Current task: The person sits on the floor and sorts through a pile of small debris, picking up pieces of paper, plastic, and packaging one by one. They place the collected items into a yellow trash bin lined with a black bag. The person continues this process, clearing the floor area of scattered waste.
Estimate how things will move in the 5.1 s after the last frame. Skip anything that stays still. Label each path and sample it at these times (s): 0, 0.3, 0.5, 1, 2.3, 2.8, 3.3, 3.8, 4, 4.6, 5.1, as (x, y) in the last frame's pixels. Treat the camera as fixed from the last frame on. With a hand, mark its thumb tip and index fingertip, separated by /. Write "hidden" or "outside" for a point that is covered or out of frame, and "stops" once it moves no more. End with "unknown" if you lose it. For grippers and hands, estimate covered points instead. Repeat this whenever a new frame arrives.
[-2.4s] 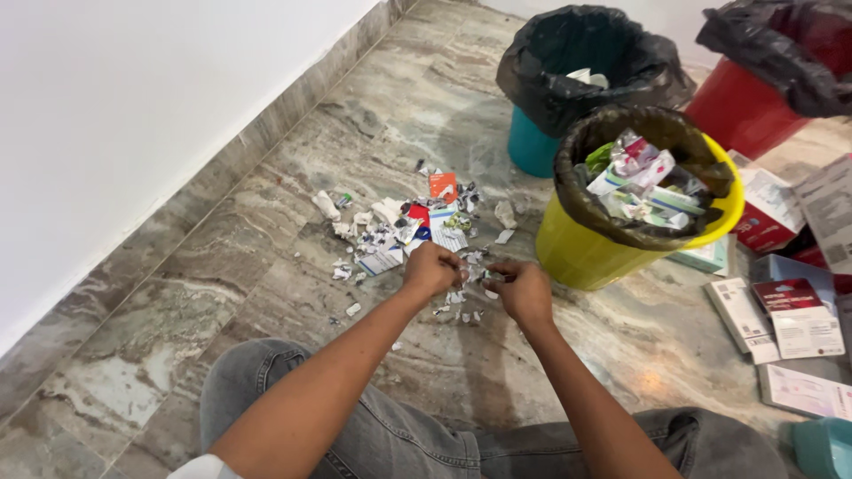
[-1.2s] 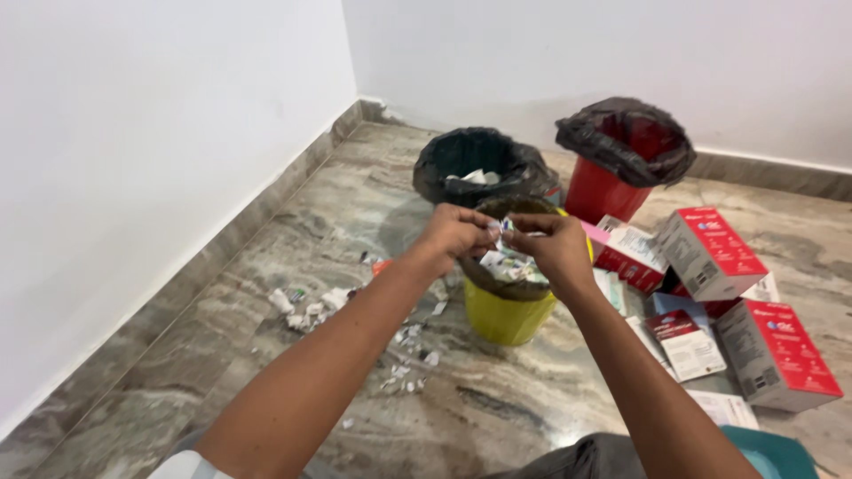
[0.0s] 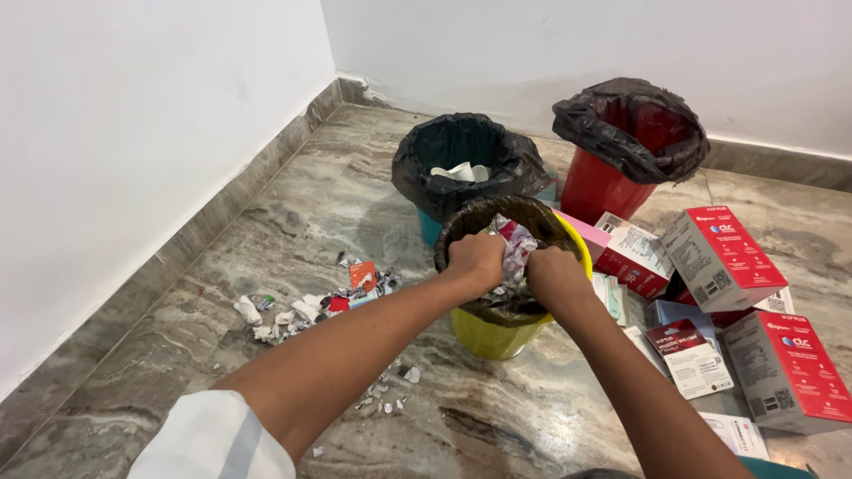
left hand: (489, 262)/(495, 260) (493, 261)/(500, 260) (490, 260)/(497, 260) (454, 247)/(452, 240) (292, 441)/(296, 414) (267, 437)/(277, 408) (292, 405)/(296, 377) (256, 424)/(267, 401) (244, 437)/(262, 406) (256, 421)/(266, 413) (303, 400)/(307, 401)
right hand: (537, 272)/(539, 274) (535, 269)/(535, 271) (544, 267)/(534, 269) (486, 260)/(465, 247) (348, 439)/(328, 422) (333, 452)/(313, 446) (396, 408)/(382, 405) (392, 391)/(388, 386) (347, 394)/(341, 389) (289, 426)/(280, 420) (393, 370)/(391, 364)

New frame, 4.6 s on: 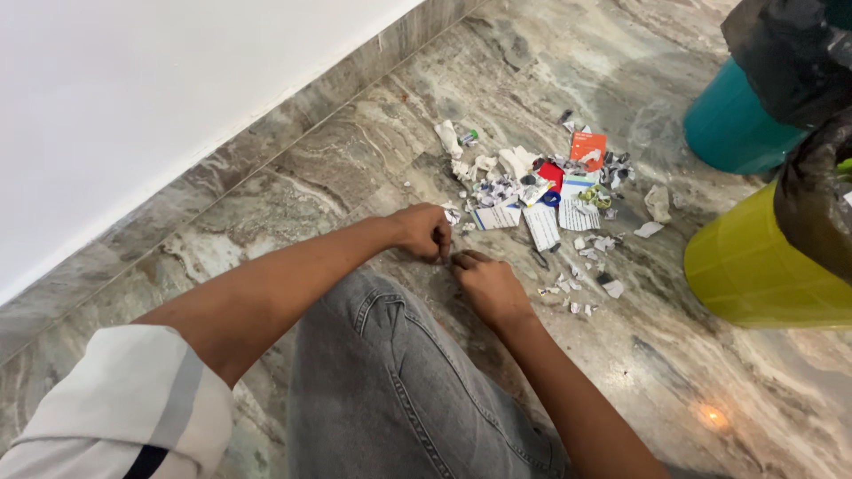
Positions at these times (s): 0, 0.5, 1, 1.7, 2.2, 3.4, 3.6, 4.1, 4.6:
white printed packaging piece with blue and green stripe: (579, 201) (579, 201) (579, 201) (579, 201) (579, 201) (569, 206) (610, 189) (734, 82) outside
left hand: (432, 259)/(442, 256) (492, 262)/(494, 265) (702, 196)/(709, 198) outside outside (561, 162)/(572, 156) (569, 156)/(580, 148) (710, 78)/(697, 79) outside
right hand: (468, 280)/(458, 270) (604, 276)/(601, 267) (713, 264)/(720, 251) outside outside (597, 225)/(613, 196) (622, 210)/(634, 196) (746, 110)/(761, 108) outside

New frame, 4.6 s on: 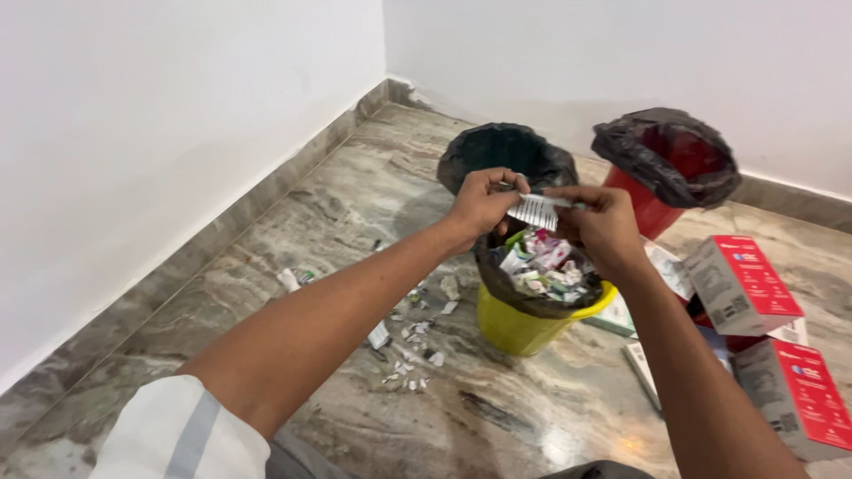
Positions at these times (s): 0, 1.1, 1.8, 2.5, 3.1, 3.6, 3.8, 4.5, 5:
white printed packaging piece with blue and green stripe: (537, 209) (568, 229) (565, 238) (563, 245) stops
left hand: (520, 195)/(523, 193) (528, 237)/(537, 225) (516, 249)/(536, 231) (515, 234)/(529, 222) (500, 217)/(505, 209) (403, 239)/(404, 231) (377, 268)/(379, 259) (358, 302)/(358, 297) (359, 303)/(359, 296)
right hand: (560, 202)/(552, 201) (586, 226)/(574, 215) (547, 257)/(549, 256) (578, 232)/(570, 222) (573, 220)/(555, 207) (444, 230)/(435, 222) (413, 259)/(411, 251) (366, 338)/(389, 310) (386, 331)/(391, 309)

